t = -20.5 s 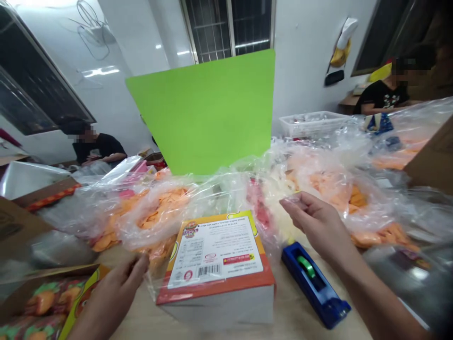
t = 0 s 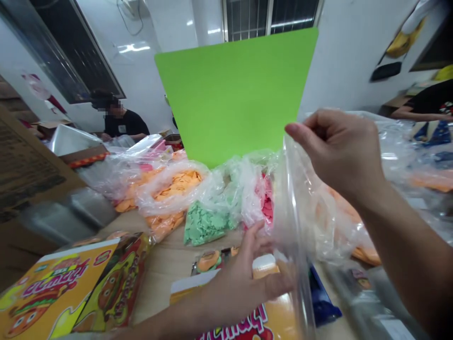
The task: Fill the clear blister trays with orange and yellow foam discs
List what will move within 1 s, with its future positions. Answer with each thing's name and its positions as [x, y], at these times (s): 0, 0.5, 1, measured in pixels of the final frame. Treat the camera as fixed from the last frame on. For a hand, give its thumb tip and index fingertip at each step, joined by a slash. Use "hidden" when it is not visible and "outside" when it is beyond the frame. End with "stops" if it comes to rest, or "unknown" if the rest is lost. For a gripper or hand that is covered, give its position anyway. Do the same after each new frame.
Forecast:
orange burger-print display box: [234, 304] [238, 328] [238, 328]
clear plastic wrapping bag: [294, 231] [277, 213] [236, 272]
left hand: [294, 286]/[275, 235] [263, 262]/[261, 244] [167, 216]/[166, 221]
right hand: [292, 125]/[303, 145] [319, 98]/[314, 111] [297, 215]/[313, 225]

